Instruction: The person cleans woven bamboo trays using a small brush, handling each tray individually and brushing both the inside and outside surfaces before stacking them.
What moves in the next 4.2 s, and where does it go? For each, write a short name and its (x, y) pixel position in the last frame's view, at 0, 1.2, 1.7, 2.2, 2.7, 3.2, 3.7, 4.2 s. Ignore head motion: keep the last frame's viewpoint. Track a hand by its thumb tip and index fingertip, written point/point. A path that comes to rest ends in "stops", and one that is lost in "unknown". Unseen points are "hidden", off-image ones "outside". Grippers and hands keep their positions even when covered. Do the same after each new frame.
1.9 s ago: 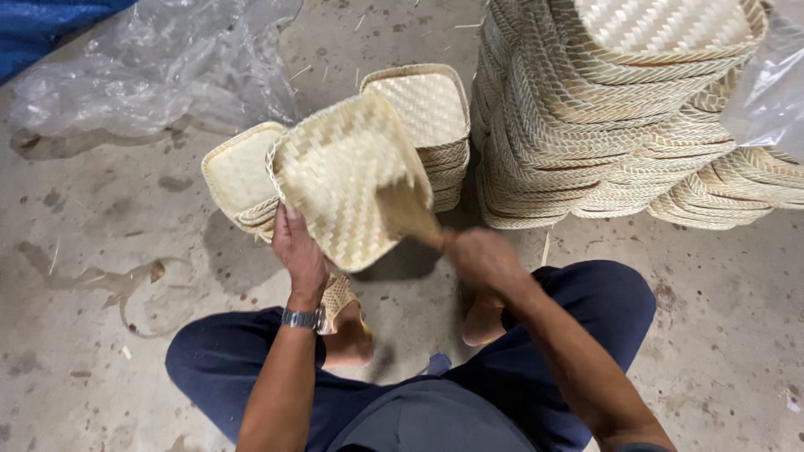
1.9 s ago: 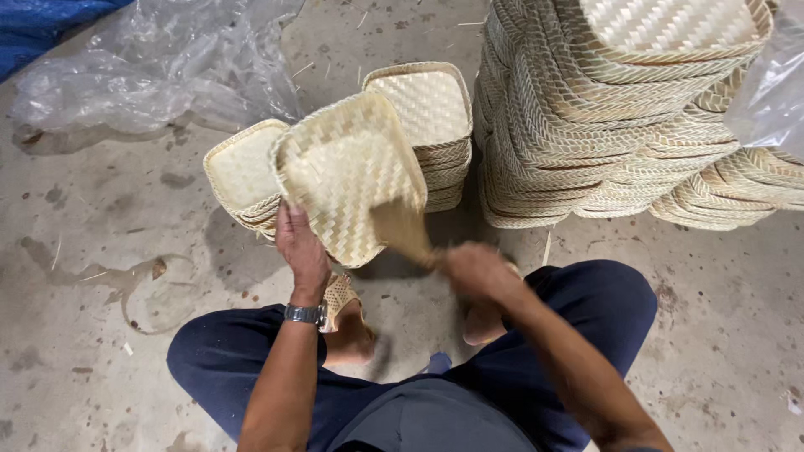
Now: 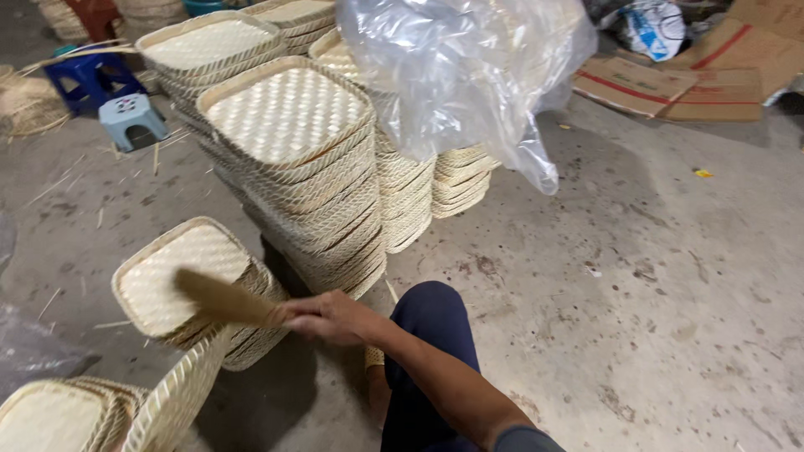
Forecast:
small straw hand brush: (241, 305) outside (213, 286) (294, 377) (292, 395) (292, 405) (291, 402) (291, 408)
square woven bamboo tray: hidden (93, 375) (144, 378) (103, 317) (184, 263) (187, 265) (185, 258) (185, 258)
square woven bamboo tray: (48, 423) (48, 423) (48, 423) (48, 423) (48, 423) (48, 423) (48, 423) (15, 438)
right hand: (299, 321)/(289, 315) outside (278, 342)/(266, 319) (336, 369)/(322, 365) (335, 388)/(322, 382) (333, 384)/(319, 387) stops

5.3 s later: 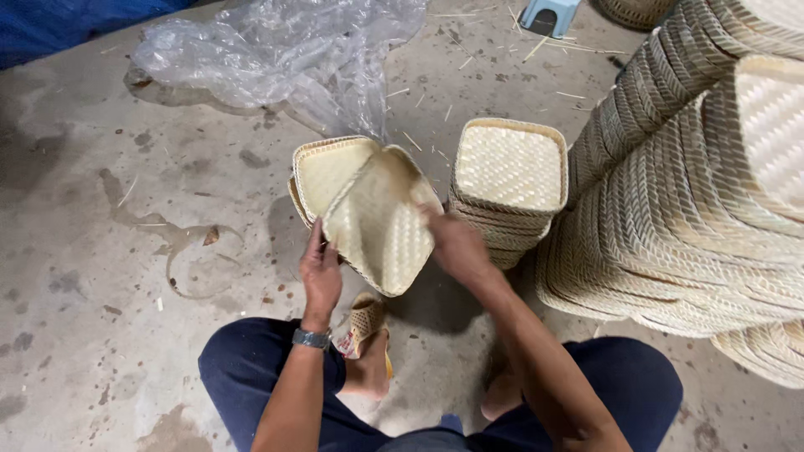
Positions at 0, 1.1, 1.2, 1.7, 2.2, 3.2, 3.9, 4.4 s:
small straw hand brush: (404, 186) (518, 194) (513, 192) (501, 195) (479, 233) (506, 192) (523, 183) (551, 207)
square woven bamboo tray: (381, 221) (398, 242) (410, 252) (404, 262) (391, 247) (341, 168) (371, 204) (426, 260)
left hand: (331, 246)/(317, 219) (324, 271)/(311, 243) (328, 277)/(318, 249) (440, 331)/(434, 286) (345, 276)/(347, 253) (275, 208)/(270, 190) (320, 245)/(313, 216) (309, 282)/(338, 256)
right hand: (443, 229)/(436, 219) (498, 254)/(506, 262) (491, 247)/(498, 255) (452, 252)/(462, 255) (490, 260)/(484, 246) (507, 264)/(507, 242) (486, 263)/(490, 254) (524, 269)/(521, 257)

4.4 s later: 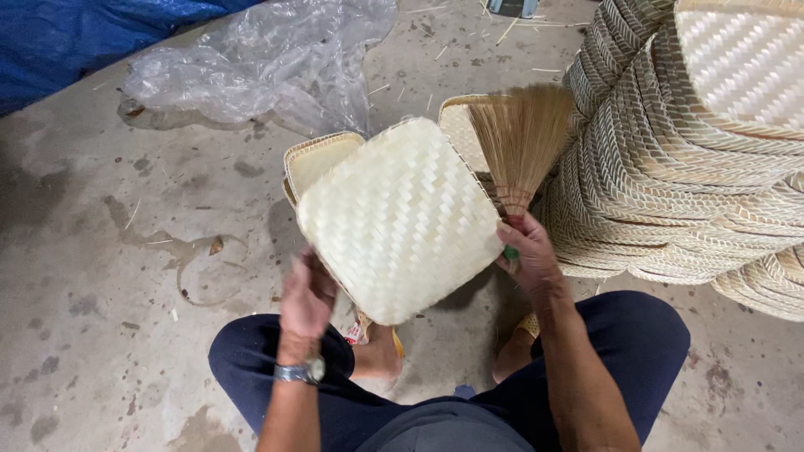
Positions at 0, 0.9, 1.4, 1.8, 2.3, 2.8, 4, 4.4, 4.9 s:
small straw hand brush: (518, 159) (460, 183) (377, 277) (445, 117) (535, 165) (528, 135) (451, 264) (447, 321) (449, 326)
square woven bamboo tray: (401, 220) (364, 225) (343, 172) (352, 194) (350, 196) (371, 228) (361, 233) (449, 142) (491, 135)
left hand: (298, 258)/(323, 234) (318, 233)/(315, 215) (286, 216)/(285, 203) (277, 215)/(276, 201) (274, 222)/(274, 203) (291, 237)/(292, 219) (310, 243)/(310, 223) (448, 185)/(457, 170) (489, 180)/(501, 176)
right hand: (501, 223)/(498, 212) (482, 226)/(477, 213) (440, 299)/(425, 278) (496, 199)/(496, 186) (494, 242)/(499, 236) (479, 215)/(490, 205) (496, 309)/(499, 301) (499, 354)/(495, 338) (507, 350)/(500, 342)

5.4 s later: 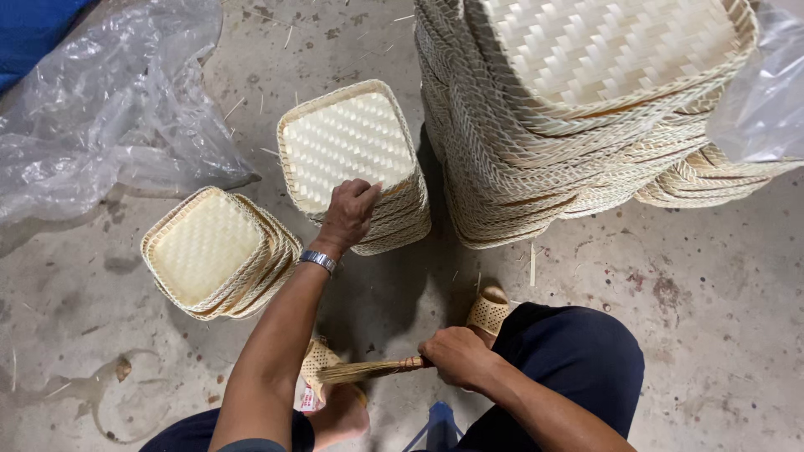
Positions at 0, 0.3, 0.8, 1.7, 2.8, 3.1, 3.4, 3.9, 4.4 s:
small straw hand brush: (377, 368) (376, 364) (376, 350) (257, 294) (211, 375) (266, 238) (268, 254) (317, 195) (279, 225)
square woven bamboo tray: (203, 247) (203, 247) (203, 247) (192, 352) (150, 274) (214, 287) (185, 291) (243, 314) (282, 338)
left hand: (373, 200)/(381, 187) (333, 219)/(326, 203) (254, 282)/(229, 267) (169, 381)/(162, 352) (121, 366)/(134, 335) (169, 351)/(174, 327) (213, 358)/(208, 341) (312, 380)/(290, 356) (199, 354)/(207, 334)
right hand: (443, 362)/(435, 360) (439, 357)/(431, 356) (433, 357)/(428, 347) (356, 314)/(341, 293) (301, 375)/(285, 359) (326, 289)/(320, 273) (320, 341)/(331, 332) (337, 283)/(353, 276) (344, 299)/(348, 270)

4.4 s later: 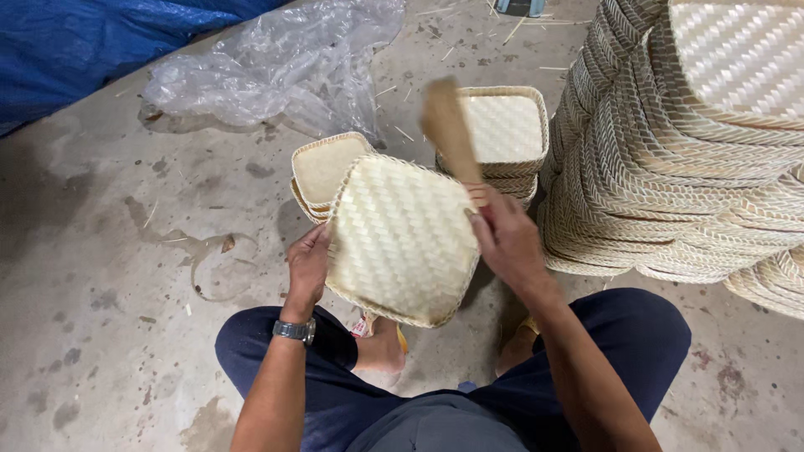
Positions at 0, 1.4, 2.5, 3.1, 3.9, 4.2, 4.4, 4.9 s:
small straw hand brush: (455, 141) (438, 110) (421, 167) (460, 223) (444, 285) (443, 287) (444, 291) (439, 276)
square woven bamboo tray: (402, 239) (370, 199) (355, 188) (321, 87) (476, 125) (481, 134) (477, 135) (492, 123)
left hand: (329, 231)/(337, 221) (305, 223)/(308, 210) (297, 225)/(301, 211) (318, 161)/(316, 150) (498, 170)/(501, 170) (509, 173)/(516, 168) (514, 175)/(513, 171) (439, 71)/(460, 69)
right hand: (474, 216)/(486, 196) (477, 188)/(481, 173) (445, 226)/(440, 224) (479, 265)/(479, 271) (472, 315)/(476, 303) (475, 314)/(477, 304) (476, 317)/(476, 307) (474, 312)/(477, 298)

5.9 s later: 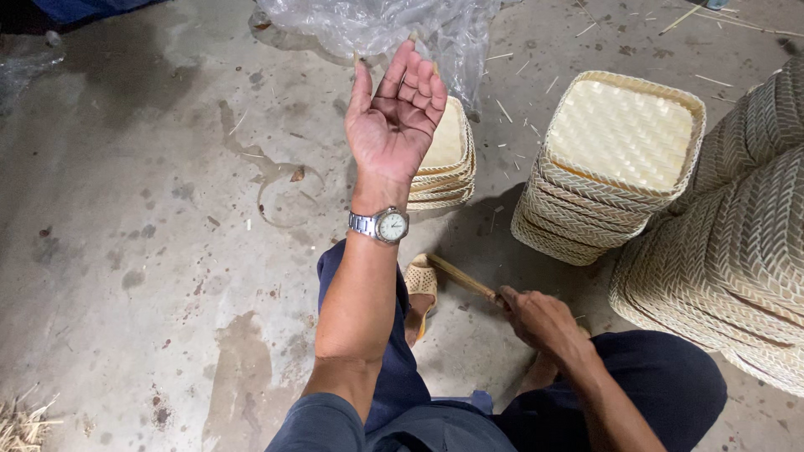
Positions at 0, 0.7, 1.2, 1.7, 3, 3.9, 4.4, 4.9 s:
small straw hand brush: (465, 279) (478, 266) (472, 259) (474, 260) (496, 163) (518, 95) (446, 122) (545, 208)
square woven bamboo tray: (437, 136) (437, 136) (437, 136) (437, 136) (438, 149) (439, 159) (428, 169) (417, 132)
left hand: (357, 65)/(407, 44) (372, 71)/(419, 53) (436, 124)/(437, 121) (413, 191)/(419, 181) (388, 151)/(390, 140) (390, 168)/(394, 160) (406, 176)/(409, 164) (351, 168)/(360, 154)
right hand: (505, 305)/(506, 293) (517, 287)/(515, 280) (520, 280)/(512, 266) (525, 279)/(514, 266) (503, 213)/(498, 199) (531, 201)/(522, 193) (510, 220)/(494, 207) (539, 271)/(541, 277)

